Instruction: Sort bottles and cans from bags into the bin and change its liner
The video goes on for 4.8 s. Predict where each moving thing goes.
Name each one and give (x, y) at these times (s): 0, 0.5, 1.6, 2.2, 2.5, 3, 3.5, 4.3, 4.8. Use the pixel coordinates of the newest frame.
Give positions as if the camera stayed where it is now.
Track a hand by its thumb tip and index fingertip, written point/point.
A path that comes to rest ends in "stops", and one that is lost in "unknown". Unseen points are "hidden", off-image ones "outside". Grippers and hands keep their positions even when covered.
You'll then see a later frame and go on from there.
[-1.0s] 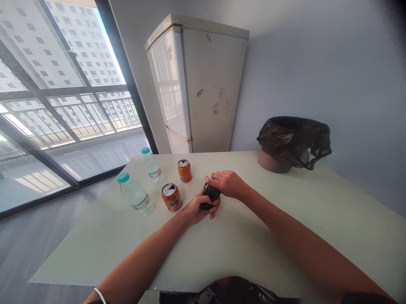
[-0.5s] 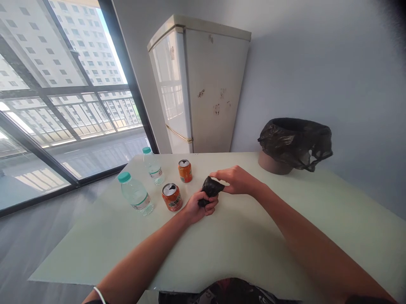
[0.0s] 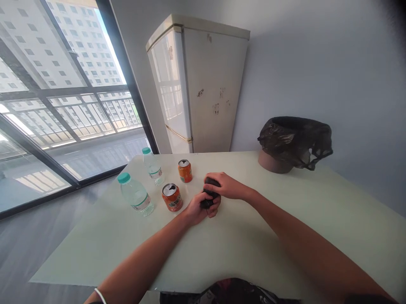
folded black plastic bag: (210, 193) (214, 182) (216, 181) (222, 177) (248, 187) (349, 211) (343, 211) stops
brown plastic trash bin: (282, 153) (282, 153) (282, 153) (282, 153) (282, 153) (282, 153) (282, 153) (282, 153) (271, 159)
black bin liner with handles: (294, 142) (294, 142) (294, 142) (294, 142) (294, 142) (294, 142) (294, 142) (294, 142) (270, 147)
left hand: (213, 197)/(214, 198) (216, 189)/(216, 191) (217, 189)/(219, 190) (206, 184)/(217, 188) (212, 187)/(220, 192) (218, 190)/(224, 198) (218, 190)/(224, 201) (221, 192)/(222, 212) (222, 195)/(223, 213)
right hand: (204, 184)/(207, 186) (208, 173)/(216, 178) (220, 180)/(215, 172) (228, 174)/(223, 166) (256, 183)/(249, 174) (358, 211)/(362, 207) unknown

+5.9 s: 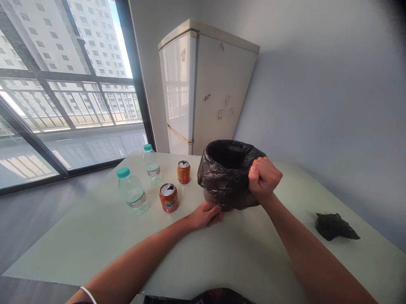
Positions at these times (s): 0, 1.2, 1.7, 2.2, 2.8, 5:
clear bottle with teal cap: (133, 191) (133, 191) (127, 181) (224, 129) (243, 153) (243, 167)
left hand: (223, 204)/(219, 223) (221, 205)/(210, 220) unknown
right hand: (252, 166)/(259, 180) (260, 177)/(251, 168) (106, 190)/(107, 175) (263, 124)/(275, 96) (250, 140)/(258, 132) (167, 160)/(165, 159)

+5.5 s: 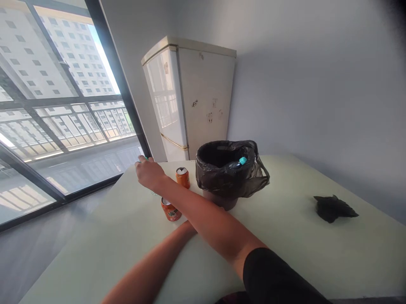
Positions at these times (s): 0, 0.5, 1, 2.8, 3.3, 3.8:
clear bottle with teal cap: (146, 167) (184, 142) (240, 155) hidden hidden hidden
orange soda can: (171, 209) (171, 209) (171, 209) (171, 209) (167, 209) (184, 150)
right hand: (141, 171)/(138, 169) (210, 143)/(201, 126) (260, 143)/(267, 139) (171, 204)/(168, 198) (167, 207)/(165, 204) (197, 161)/(191, 136)

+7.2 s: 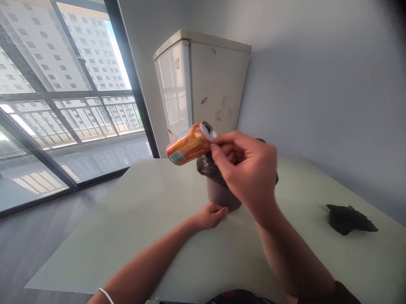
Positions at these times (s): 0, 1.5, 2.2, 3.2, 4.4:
black bin liner with handles: (211, 165) (211, 165) (239, 169) (240, 165) (241, 140)
orange soda can: (190, 144) (230, 162) (230, 162) (230, 162) hidden
right hand: (216, 147)/(211, 149) (241, 146)/(239, 148) (262, 148)/(265, 150) unknown

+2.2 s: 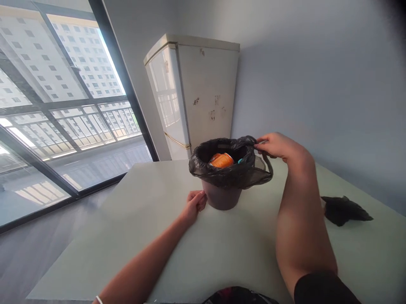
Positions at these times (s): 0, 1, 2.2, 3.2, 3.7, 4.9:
black bin liner with handles: (227, 168) (227, 165) (223, 141) (225, 148) (222, 158) (220, 160)
left hand: (205, 191)/(198, 204) (192, 158)/(191, 151) (168, 147)/(166, 143) (187, 141)/(194, 141) (167, 134)/(179, 138) (212, 157)/(211, 156)

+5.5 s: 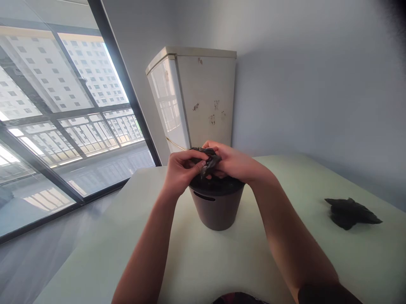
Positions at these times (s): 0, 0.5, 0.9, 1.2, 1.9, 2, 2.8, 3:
left hand: (211, 163)/(209, 158) (200, 148)/(200, 146) (202, 154)/(206, 151) (209, 161)/(215, 159) (211, 153)/(211, 163) (205, 151)/(209, 155) (197, 156)/(204, 155) (211, 156)/(214, 153)
right hand: (204, 165)/(204, 159) (203, 161)/(202, 158) (208, 155)/(202, 154) (211, 152)/(207, 152) (211, 162)/(213, 168) (213, 156)/(218, 165) (234, 164)/(232, 163) (217, 172)/(217, 176)

